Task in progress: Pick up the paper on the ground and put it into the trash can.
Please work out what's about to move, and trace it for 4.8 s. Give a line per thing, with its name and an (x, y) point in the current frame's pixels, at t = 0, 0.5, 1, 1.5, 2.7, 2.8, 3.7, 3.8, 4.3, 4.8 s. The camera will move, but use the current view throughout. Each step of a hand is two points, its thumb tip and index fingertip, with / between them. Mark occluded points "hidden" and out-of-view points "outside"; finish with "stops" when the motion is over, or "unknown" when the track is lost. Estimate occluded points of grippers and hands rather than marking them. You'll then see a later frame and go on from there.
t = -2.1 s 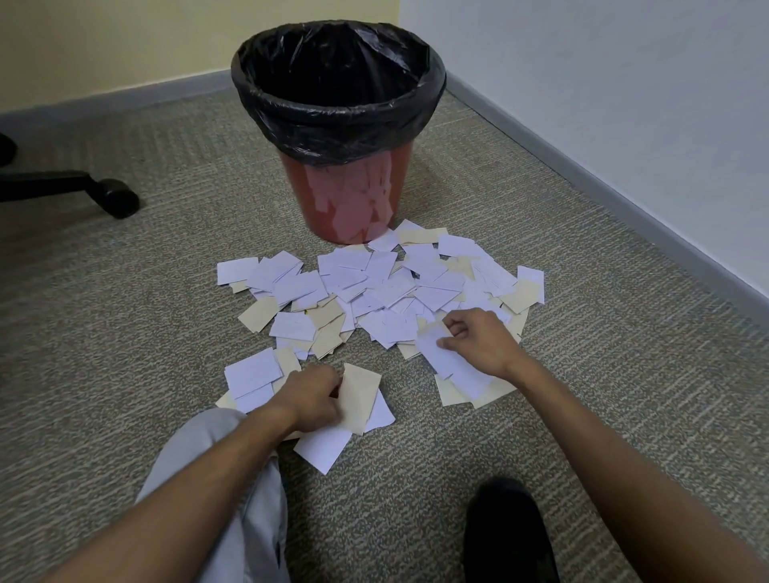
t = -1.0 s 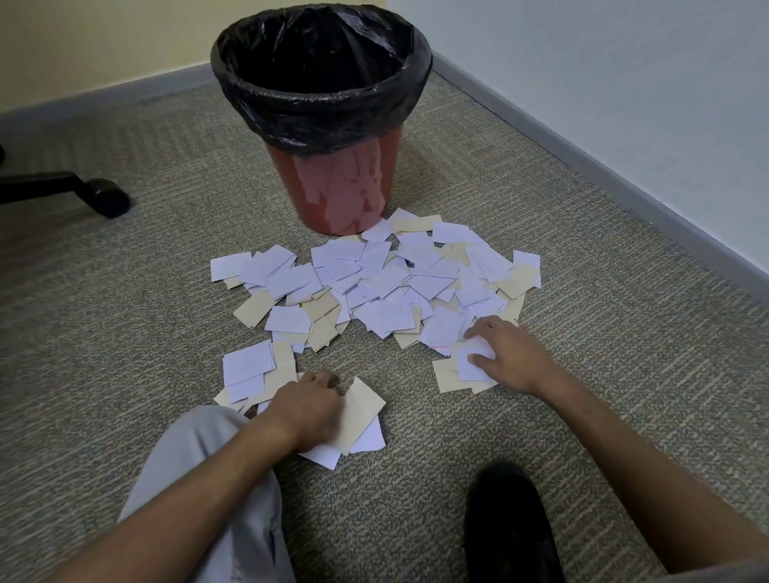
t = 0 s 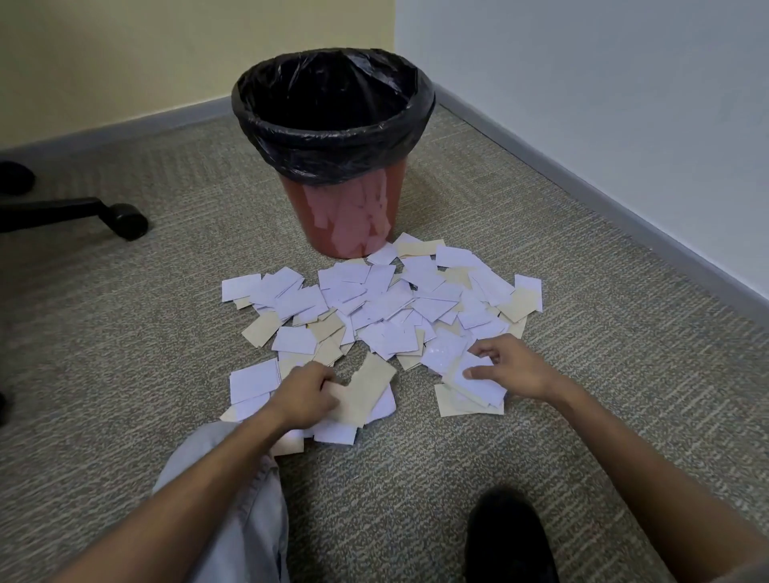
bunch of beige and white paper slips: (361, 392) (359, 186) (318, 67) hidden hidden hidden hidden hidden hidden hidden
bunch of white and beige paper slips: (473, 380) (432, 207) (353, 64) hidden hidden hidden hidden hidden hidden hidden
small bunch of white paper slips: hidden hidden hidden hidden (405, 321) (405, 315) (398, 332) (401, 334) (377, 369) (382, 377)
white paper slips with a glossy piece: (443, 351) (443, 351) (443, 351) (443, 351) (447, 346) (459, 332) (480, 303) (460, 291) (435, 293) (437, 301)
left hand: (330, 397)/(334, 395) (336, 191)/(337, 180) (320, 45)/(302, 30) (402, 258)/(394, 258) (395, 353)/(394, 340) (395, 344)/(393, 337) (383, 325)/(378, 348) (382, 324)/(381, 346) (392, 362)/(362, 346) (392, 373)/(366, 351)
right hand: (464, 375)/(467, 370) (445, 188)/(454, 178) (352, 40)/(370, 32) (453, 227)/(454, 224) (456, 337)/(459, 341) (469, 321)/(468, 327) (483, 287)/(482, 280) (471, 285)/(474, 277) (433, 294)/(459, 285) (437, 300)/(450, 290)

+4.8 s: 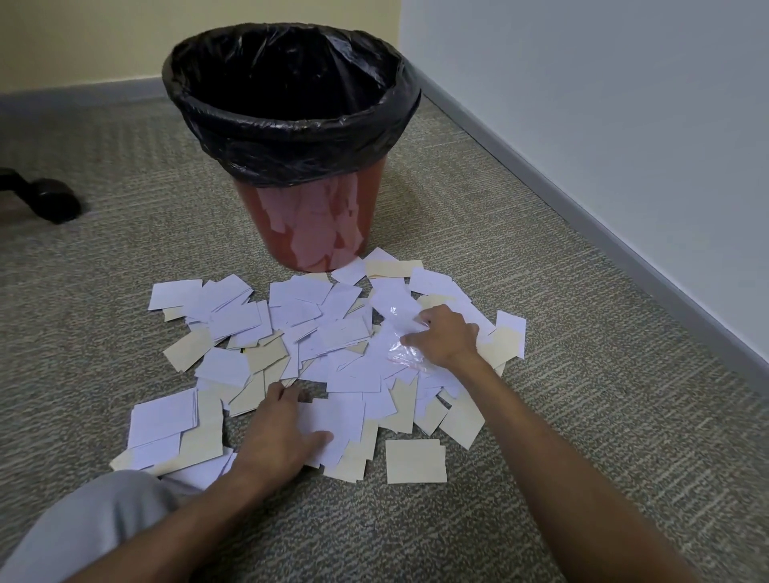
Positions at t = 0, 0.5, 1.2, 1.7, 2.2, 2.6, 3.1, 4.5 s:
small bunch of white paper slips: (322, 428) (319, 440) (309, 251) (227, 26) hidden hidden hidden hidden
white paper slips with a glossy piece: (400, 339) (390, 350) (377, 225) outside hidden hidden hidden hidden
stack of beige and white paper slips: (171, 430) (171, 430) (171, 430) (171, 430) (171, 430) (171, 430) (185, 435) (99, 405)
left hand: (335, 425)/(308, 392) (326, 436)/(302, 405) (307, 240)/(299, 240) (211, 5)/(191, 1) (191, 40)/(200, 63) (259, 397)/(238, 371) (189, 470)/(168, 399) (57, 420)/(75, 422)
right hand: (402, 336)/(418, 327) (386, 357)/(400, 335) (404, 243)/(447, 262) (322, 13)/(355, 6) (302, 41)/(336, 44) (319, 338)/(329, 319) (262, 463)/(275, 428) (194, 452)/(210, 447)

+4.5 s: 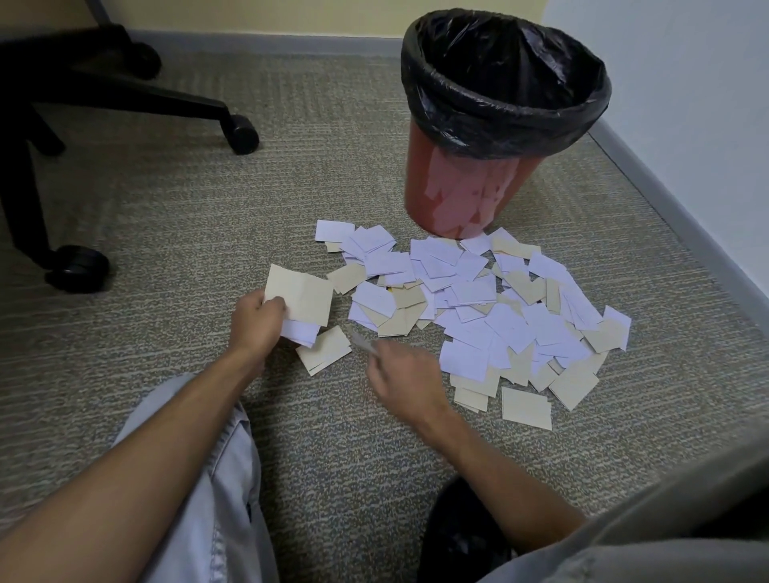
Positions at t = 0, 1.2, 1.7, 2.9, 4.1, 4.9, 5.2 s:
stack of beige and white paper slips: (298, 303) (334, 347) (336, 300) hidden hidden hidden hidden
small bunch of beige and white paper slips: (364, 345) (369, 310) (388, 280) hidden hidden hidden hidden
small bunch of beige and white paper slips: hidden hidden hidden hidden (388, 301) (364, 262) (418, 165)
bunch of beige and white paper slips: hidden hidden hidden hidden (410, 297) (458, 256) (512, 186)
left hand: (278, 306)/(286, 310) (310, 347)/(312, 341) (317, 305)/(317, 295) (417, 178)/(419, 181) (386, 310)/(385, 314) (355, 261)/(362, 268) (416, 143)/(423, 139)
right hand: (375, 352)/(380, 353) (370, 309)/(377, 288) (391, 283)/(398, 276) (476, 187)/(474, 187) (416, 307)/(411, 296) (470, 257)/(470, 253) (533, 185)/(541, 177)

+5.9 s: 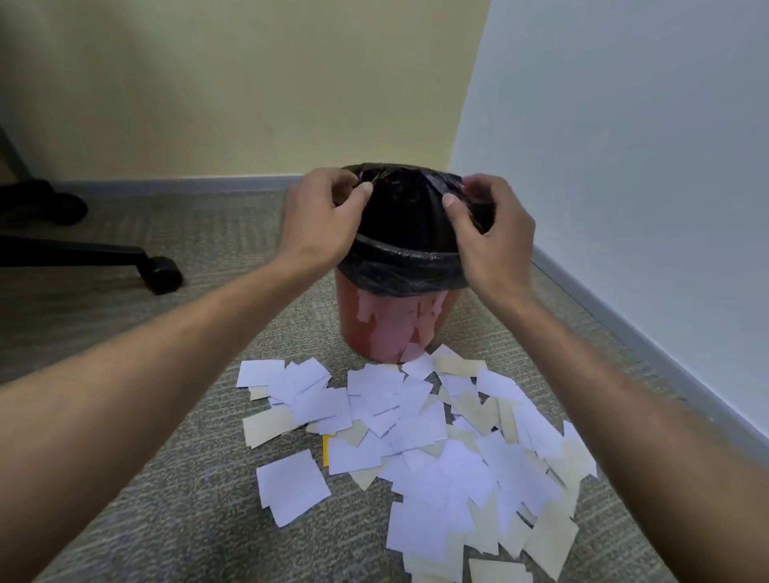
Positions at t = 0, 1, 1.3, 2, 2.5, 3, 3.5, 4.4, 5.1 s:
few white paper slips: (292, 486) (301, 481) (297, 483) (305, 486) (306, 284) (380, 224) hidden hidden hidden
bunch of white and beige paper slips: hidden (313, 408) (313, 411) (346, 388) (391, 250) hidden hidden hidden hidden
stack of white and beige paper slips: (300, 381) (300, 381) (300, 381) (300, 381) (300, 381) (300, 381) (300, 381) (301, 380) (223, 385)
small bunch of white and beige paper slips: hidden hidden hidden hidden (311, 441) (311, 441) (311, 441) (300, 433) (291, 405)
left hand: (371, 179)/(363, 196) (311, 502)/(287, 450) (303, 494)/(288, 453) (300, 490)/(293, 492) (320, 275)/(322, 267) (388, 183)/(364, 208) (276, 406)/(266, 377) (289, 382)/(288, 380) (200, 383)/(205, 382)
right hand: (449, 193)/(462, 184) (318, 442)/(314, 395) (315, 432)/(324, 406) (344, 385)/(351, 383) (399, 251)/(406, 247) (433, 194)/(447, 190) (376, 376)/(378, 365) (317, 445)/(323, 442) (298, 400)/(304, 403)

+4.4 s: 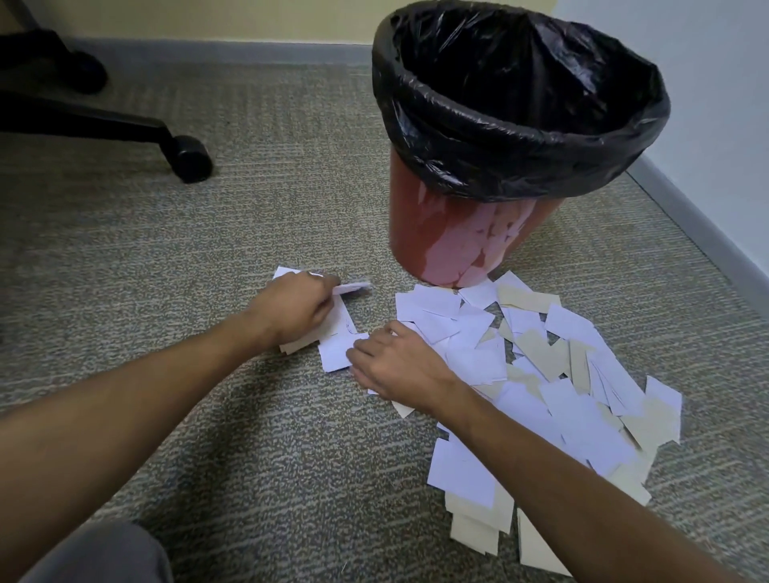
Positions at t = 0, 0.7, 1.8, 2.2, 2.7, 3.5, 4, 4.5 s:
stack of white and beige paper slips: (344, 292) (256, 289) (248, 327) (250, 311) outside hidden hidden hidden
small bunch of white and beige paper slips: (341, 351) (332, 319) (308, 340) (308, 304) outside hidden hidden hidden
white paper slip: (286, 274) (286, 274) (286, 274) (286, 274) (286, 274) (286, 274) (309, 292) (306, 289)
left hand: (331, 293)/(329, 290) (231, 284)/(237, 283) (227, 325)/(228, 317) (226, 308)/(223, 300) outside (307, 256)/(300, 251) (310, 310)/(297, 287) (299, 302)/(298, 287)
right hand: (359, 365)/(366, 361) (340, 314)/(346, 318) (294, 336)/(325, 318) (311, 304)/(315, 290) outside/(560, 14) (449, 275)/(448, 274) (419, 361)/(421, 285) (430, 329)/(441, 328)

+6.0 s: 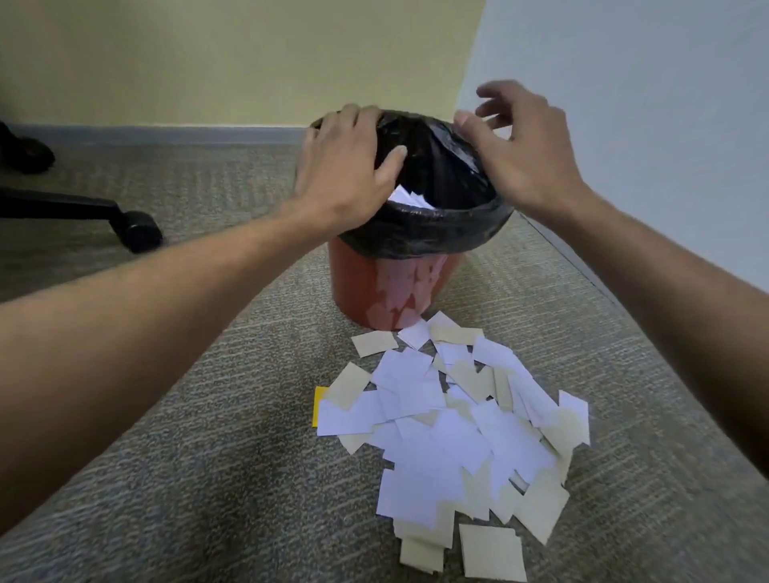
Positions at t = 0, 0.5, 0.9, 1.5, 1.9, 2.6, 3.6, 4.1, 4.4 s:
bunch of beige, white and yellow paper slips: (342, 403) (342, 403) (347, 401) (349, 410) (347, 411) (349, 404) (338, 385) (333, 375) (354, 248)
bunch of white paper slips: hidden hidden (458, 447) (476, 450) (468, 430) (410, 408) (421, 408) (433, 386) (483, 262)
left hand: (398, 145)/(375, 122) (386, 429)/(376, 401) (366, 450)/(342, 407) (365, 453)/(340, 398) (340, 445)/(330, 432) (324, 435)/(329, 417) (323, 393)/(325, 391) (319, 372)/(317, 379) (333, 250)/(333, 254)
right hand: (460, 113)/(477, 94) (465, 405)/(466, 389) (444, 459)/(459, 424) (466, 454)/(473, 420) (469, 408)/(471, 397) (391, 431)/(417, 395) (441, 409)/(439, 391) (450, 379)/(454, 366) (500, 264)/(510, 248)

